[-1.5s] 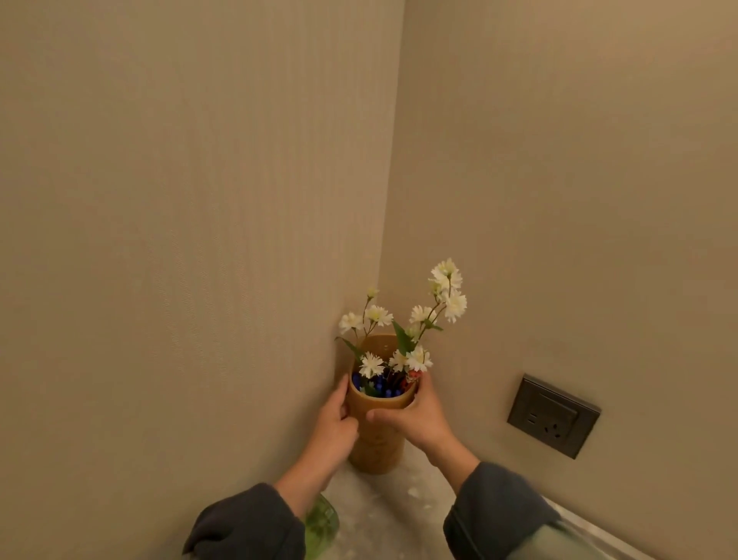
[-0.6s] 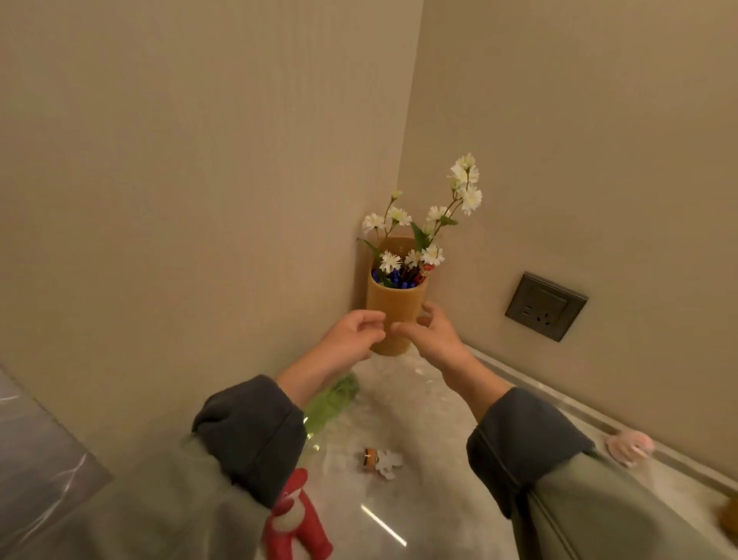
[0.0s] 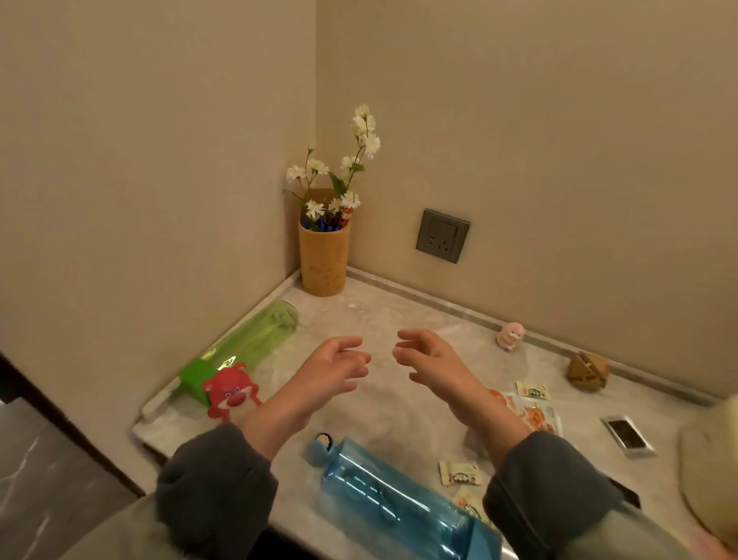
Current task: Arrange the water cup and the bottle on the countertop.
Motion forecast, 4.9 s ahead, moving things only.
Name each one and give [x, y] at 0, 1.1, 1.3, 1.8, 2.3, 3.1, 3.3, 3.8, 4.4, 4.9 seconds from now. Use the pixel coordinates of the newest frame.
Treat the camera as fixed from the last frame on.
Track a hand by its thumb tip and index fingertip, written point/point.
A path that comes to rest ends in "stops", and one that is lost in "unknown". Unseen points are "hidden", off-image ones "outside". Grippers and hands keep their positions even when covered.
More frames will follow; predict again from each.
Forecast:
blue water bottle: [404, 508] [414, 519] [441, 494] [435, 361] [401, 284] [370, 257] [369, 254] stops
left hand: [365, 355]/[364, 339] outside/[447, 489] [469, 538]/[460, 458] [456, 337]/[448, 312] [395, 257]/[398, 251] [352, 278]/[349, 262] [348, 284]/[345, 267] [348, 270]/[347, 255] [272, 346]/[280, 328] [257, 395]/[256, 361]
right hand: [395, 349]/[396, 333] outside/[471, 518] [483, 524]/[507, 461] [468, 324]/[497, 287] [405, 283]/[428, 245] [360, 260]/[384, 231] [356, 256]/[382, 231] [361, 264]/[398, 237] [304, 354]/[321, 326] [270, 396]/[277, 369]

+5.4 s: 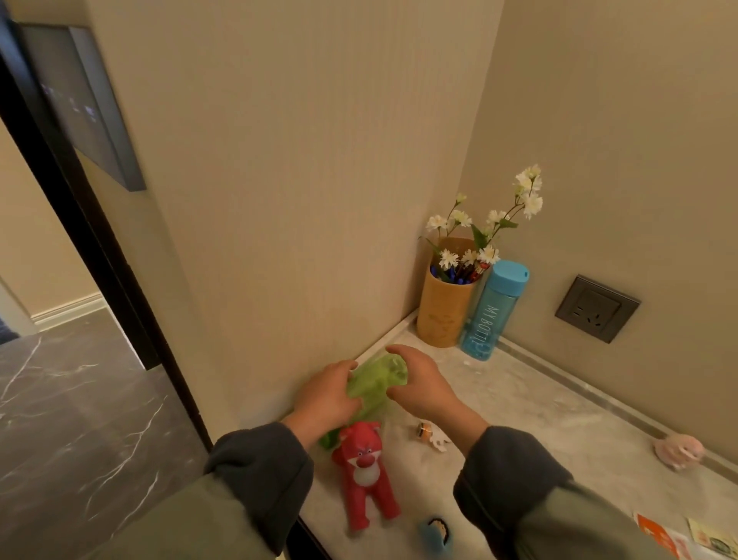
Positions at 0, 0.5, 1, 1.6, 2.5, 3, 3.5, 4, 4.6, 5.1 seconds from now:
green water bottle: [364, 395] [391, 397] [498, 372] [524, 358] [538, 350] [544, 358] [547, 357] [541, 345] [523, 331] [522, 327]
left hand: [362, 400]/[355, 359] [403, 370]/[410, 348] [497, 302]/[501, 285] [508, 340]/[522, 323] [510, 353]/[517, 329] [512, 352]/[514, 326] [511, 352]/[530, 344] [507, 352]/[524, 339] [492, 348]/[474, 308] [492, 349]/[470, 308]
right hand: [388, 386]/[386, 344] [405, 399]/[405, 359] [492, 384]/[514, 358] [515, 371]/[537, 352] [518, 367]/[542, 345] [517, 370]/[554, 349] [521, 371]/[549, 350] [525, 374]/[543, 347] [505, 360]/[526, 331] [501, 356]/[523, 329]

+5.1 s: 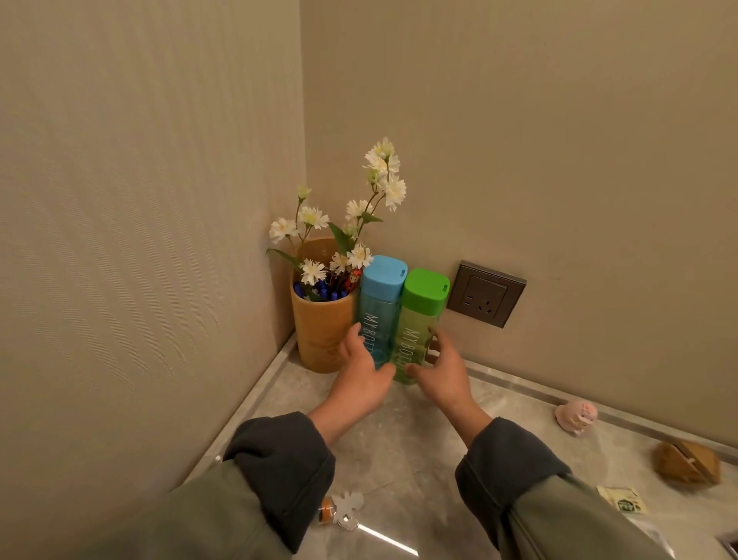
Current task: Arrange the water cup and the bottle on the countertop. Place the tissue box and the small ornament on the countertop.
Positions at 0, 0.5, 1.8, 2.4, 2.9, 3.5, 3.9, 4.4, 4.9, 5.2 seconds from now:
clear bottle with black lid: hidden hidden outside [638, 519] [476, 392] [454, 339] stops
left hand: [390, 364]/[358, 319] [424, 366]/[412, 341] outside outside/[630, 513] [472, 422]/[460, 355] [431, 383]/[430, 350] [437, 391]/[432, 360] [477, 400]/[477, 368] [713, 559]/[720, 520] outside
right hand: [402, 367]/[419, 329] [451, 380]/[464, 348] outside outside/[660, 517] [477, 399]/[493, 357] [454, 350]/[461, 323] [455, 350]/[463, 320] [513, 374]/[525, 344] outside outside

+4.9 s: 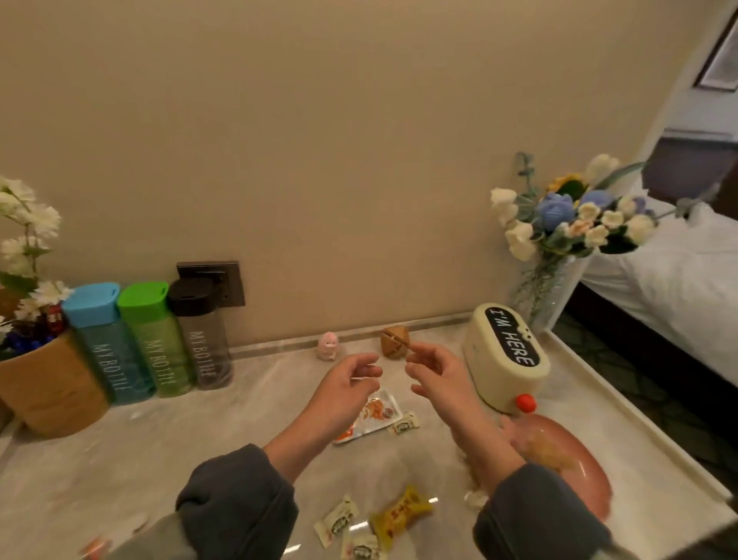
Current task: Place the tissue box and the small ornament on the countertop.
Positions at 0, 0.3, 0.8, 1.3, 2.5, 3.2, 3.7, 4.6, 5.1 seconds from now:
cream "I'M HERE" tissue box: [506, 357] [506, 357] [487, 358] [457, 344] [446, 333] [387, 312] [293, 371] [271, 404] [295, 389]
small pink figurine: [329, 345] [329, 345] [329, 345] [329, 345] [329, 345] hidden hidden [330, 343] [354, 340]
left hand: [375, 380]/[378, 356] [472, 374]/[467, 352] [516, 359]/[497, 335] [476, 334]/[452, 327] [408, 345]/[394, 322] [378, 363]/[363, 349] [225, 365]/[212, 350] [296, 361]/[282, 341] [316, 352]/[312, 328]
right hand: [407, 366]/[407, 345] [509, 360]/[508, 342] [535, 354]/[532, 343] [499, 336]/[491, 312] [481, 335]/[456, 312] [425, 319]/[398, 290] [314, 379]/[279, 355] [326, 349]/[319, 326] [351, 337]/[343, 335]

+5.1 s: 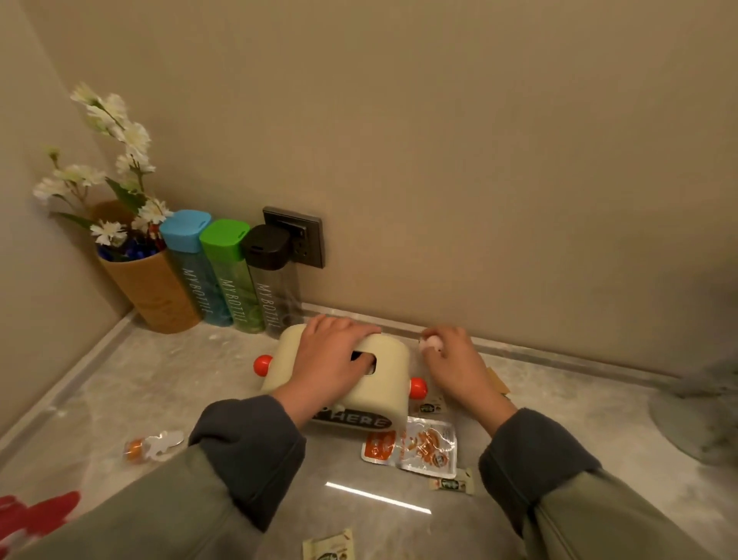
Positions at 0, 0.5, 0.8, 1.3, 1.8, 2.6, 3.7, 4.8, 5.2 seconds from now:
cream "I'M HERE" tissue box: [340, 378] [371, 342] stops
small pink figurine: [431, 345] [451, 329] [449, 329] [468, 342] [477, 388] [490, 454] stops
small blue figurine: outside outside outside outside outside outside [74, 529] [263, 433] [324, 337]
small orange mouse figurine: [153, 446] [153, 446] [153, 446] [153, 446] [153, 446] [153, 446] [153, 446] [338, 427] [387, 352]
left hand: [373, 350]/[379, 319] [403, 318]/[414, 292] [405, 315]/[415, 291] [438, 347]/[446, 304] [439, 446]/[455, 410] outside/[267, 527] [108, 523]/[94, 499] [296, 433]/[283, 399] [320, 337]/[343, 321]
right hand: [425, 343]/[419, 335] [440, 325]/[439, 321] [440, 325]/[437, 316] [450, 342]/[466, 326] [477, 458]/[475, 429] outside/[296, 514] [153, 448]/[162, 405] [334, 402]/[311, 405] [387, 358]/[377, 349]

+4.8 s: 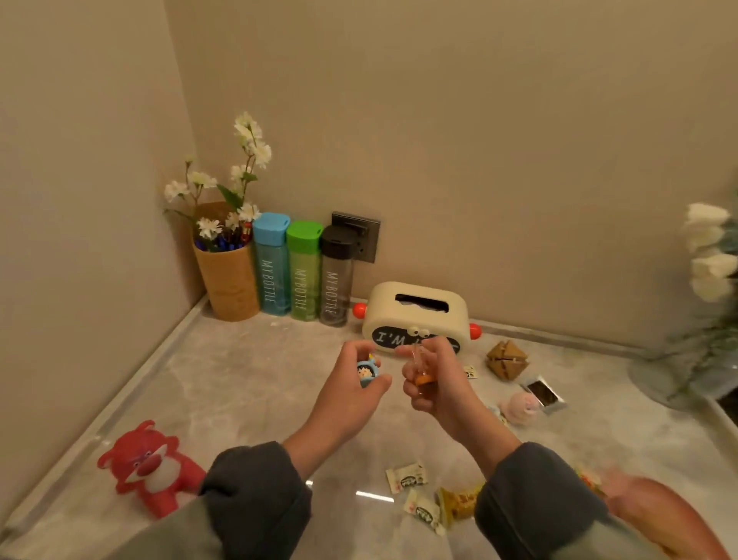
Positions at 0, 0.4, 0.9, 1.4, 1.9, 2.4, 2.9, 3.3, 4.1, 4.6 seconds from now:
small blue figurine: [367, 371] [399, 304] [404, 275] stops
small orange mouse figurine: [422, 365] [449, 313] [450, 275] [441, 281] stops
left hand: [389, 372]/[379, 346] [393, 306]/[411, 294] [404, 284]/[411, 263] [399, 291]/[398, 259] [401, 291]/[392, 258] [401, 291]/[388, 256] [409, 292]/[381, 258] [413, 316]/[372, 283] [574, 460]/[570, 424] outside/[698, 510]
right hand: [416, 348]/[395, 354] [447, 320]/[440, 313] [446, 280]/[447, 270] [438, 285]/[440, 277] [439, 285]/[440, 276] [443, 284]/[442, 276] [451, 300]/[451, 275] [473, 325]/[482, 296] [635, 473]/[640, 447] [704, 527]/[698, 498]

